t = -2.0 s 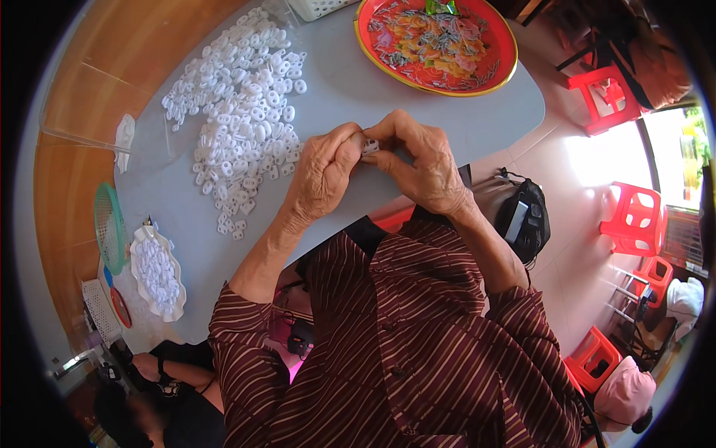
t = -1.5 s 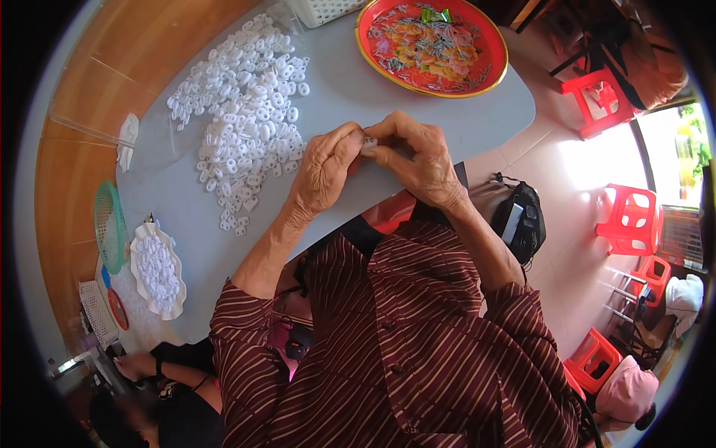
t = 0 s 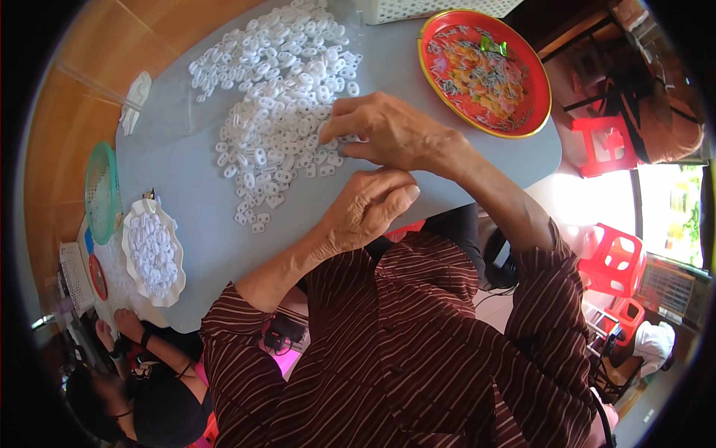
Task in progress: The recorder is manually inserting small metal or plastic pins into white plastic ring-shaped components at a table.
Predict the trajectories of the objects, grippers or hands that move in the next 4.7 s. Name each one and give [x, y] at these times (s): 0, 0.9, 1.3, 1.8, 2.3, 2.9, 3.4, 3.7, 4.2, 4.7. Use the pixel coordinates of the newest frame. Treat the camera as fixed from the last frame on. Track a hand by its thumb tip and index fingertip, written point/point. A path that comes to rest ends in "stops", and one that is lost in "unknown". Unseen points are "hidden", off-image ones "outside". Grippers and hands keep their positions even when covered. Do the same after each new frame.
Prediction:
white plastic ring base: hidden [389, 109] [389, 120] [390, 136] [411, 151] [410, 164] [404, 153] stops
small metal pins: hidden hidden hidden hidden hidden hidden hidden [423, 135] [407, 144] [409, 146]
left hand: [415, 192]/[407, 197] [415, 190]/[406, 195] [408, 181]/[402, 189] [384, 132]/[384, 137] [404, 147]/[408, 152] [409, 162]/[408, 165] [399, 150]/[404, 155] [393, 146]/[398, 153] [398, 149]/[403, 153] [399, 148]/[405, 153]
right hand: [349, 140]/[338, 136] [394, 104]/[392, 102] [392, 112]/[394, 108] [402, 132]/[392, 126] [453, 70]/[449, 67] [431, 60]/[431, 62] [444, 64]/[450, 60] [434, 134]/[427, 121] [418, 154]/[413, 146] [424, 154]/[412, 147]

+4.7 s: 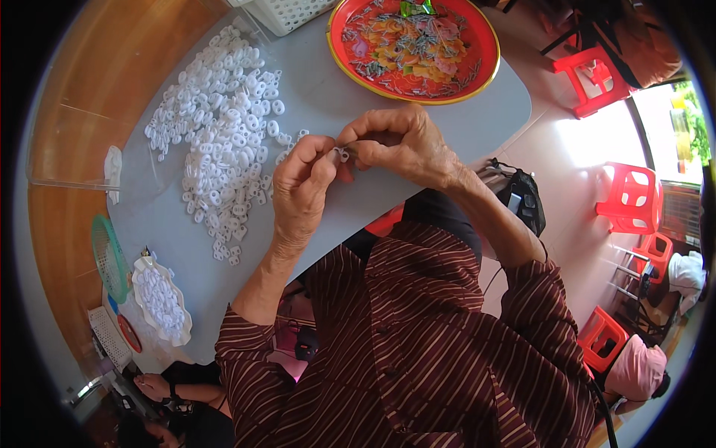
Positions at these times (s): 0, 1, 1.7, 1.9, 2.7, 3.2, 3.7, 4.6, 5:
left hand: [332, 152]/[343, 154] [341, 154]/[344, 162] [342, 157]/[343, 163] [342, 157]/[342, 163] [343, 159]/[347, 156] [344, 159]/[346, 159] [343, 158]/[345, 155] [275, 136]/[279, 119] [293, 131]/[292, 127]
right hand: [361, 150]/[347, 146] [356, 153]/[348, 126] [361, 155]/[353, 126] [362, 157]/[355, 130] [354, 154]/[359, 155] [360, 154]/[365, 153] [362, 157]/[365, 151] [353, 154]/[357, 153] [356, 147]/[357, 145]

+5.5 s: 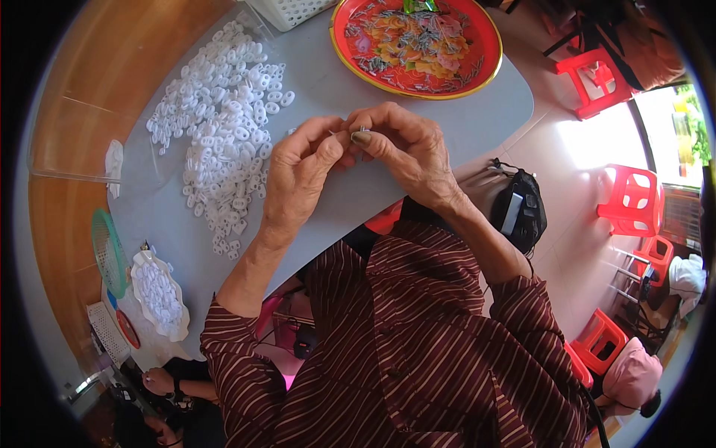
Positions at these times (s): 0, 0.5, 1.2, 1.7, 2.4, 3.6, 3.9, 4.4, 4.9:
white plastic ring base: [362, 133] [364, 129] [355, 141] [357, 137] [357, 136] [353, 148] [354, 150] [357, 136] hidden
white plastic oval cover: [335, 134] [346, 134] [339, 129] [354, 126] [353, 124] [352, 145] [354, 146] [356, 133] hidden
left hand: [341, 135]/[350, 130] [343, 140]/[347, 130] [330, 126]/[336, 129] [348, 123]/[343, 129] [340, 123]/[341, 125] [340, 136]/[339, 137] [342, 137]/[340, 145] [351, 142]/[349, 156] [361, 179]/[357, 180]
right hand: [362, 135]/[358, 131] [366, 130]/[359, 128] [363, 142]/[355, 117] [365, 136]/[359, 112] [368, 136]/[365, 114] [354, 160]/[358, 139] [356, 157]/[358, 140] [365, 139]/[359, 126] [304, 44]/[301, 44]

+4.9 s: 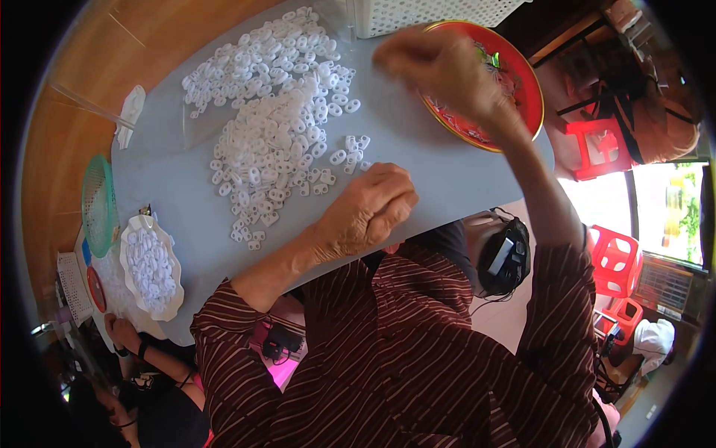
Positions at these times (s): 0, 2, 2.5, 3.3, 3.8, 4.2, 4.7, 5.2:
left hand: [413, 201]/[406, 201] [402, 181]/[402, 184] [401, 184]/[401, 188] [405, 182]/[402, 186] [399, 170]/[400, 177] [401, 173]/[401, 179] [403, 175]/[402, 179] [406, 176]/[403, 179]
right hand: [401, 61]/[394, 58] [434, 81]/[433, 74] [467, 79]/[465, 69] [473, 85]/[473, 81] [430, 164]/[425, 156] [423, 169]/[422, 152] stops

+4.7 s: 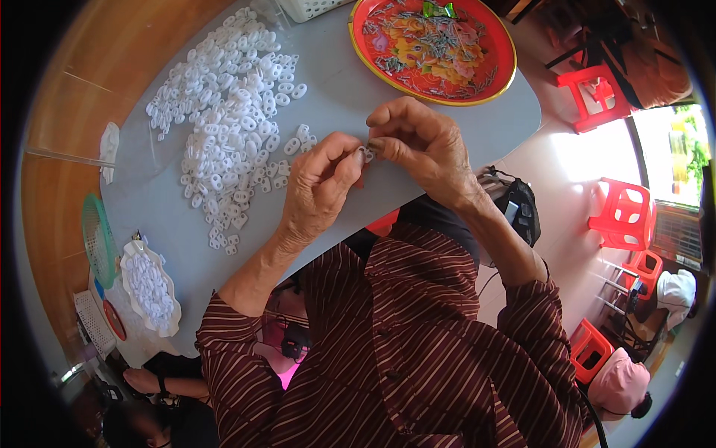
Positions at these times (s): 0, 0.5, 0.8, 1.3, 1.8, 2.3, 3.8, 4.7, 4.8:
small metal pins: [368, 146] [365, 146] [363, 146] [369, 127] [364, 144] hidden hidden hidden hidden
left hand: [358, 152]/[360, 157] [361, 153]/[360, 157] [359, 152]/[361, 155] [355, 148]/[357, 152] [362, 154]/[361, 153] [284, 145]/[287, 131] [342, 124]/[344, 120] [351, 125]/[347, 120] [353, 128]/[351, 121]
right hand: [377, 145]/[375, 124] [376, 147]/[375, 129] [371, 146]/[374, 144] [372, 131]/[376, 141] [369, 145]/[374, 146] [379, 146]/[380, 143] [374, 151]/[374, 125] stops

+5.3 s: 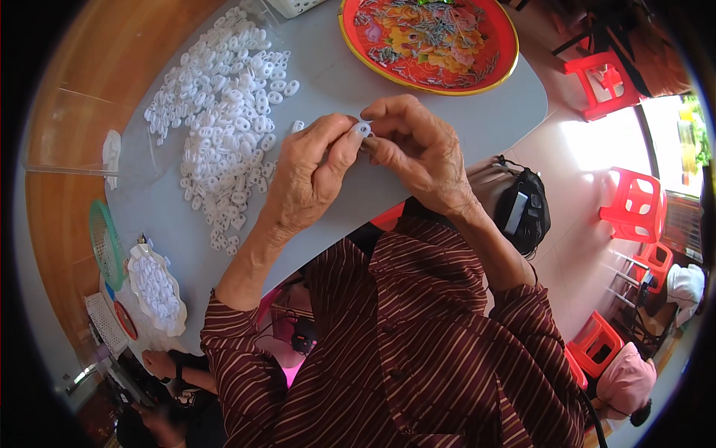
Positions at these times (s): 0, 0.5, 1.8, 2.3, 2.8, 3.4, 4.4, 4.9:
white plastic oval cover: [361, 130] [361, 132] [364, 134] [363, 135] [364, 134] [362, 141] [365, 152] [365, 152]
left hand: [354, 132]/[350, 131] [354, 129]/[346, 133] [355, 130]/[348, 135] [351, 130]/[346, 136] [353, 130]/[345, 137] [350, 132]/[344, 137] [351, 146]/[352, 142] [350, 142]/[350, 149]
right hand: [371, 145]/[369, 115] [373, 142]/[372, 116] [374, 146]/[378, 121] [372, 150]/[377, 122] [373, 148]/[378, 121] [359, 166]/[363, 127] [363, 170]/[371, 144] [363, 169]/[372, 145]

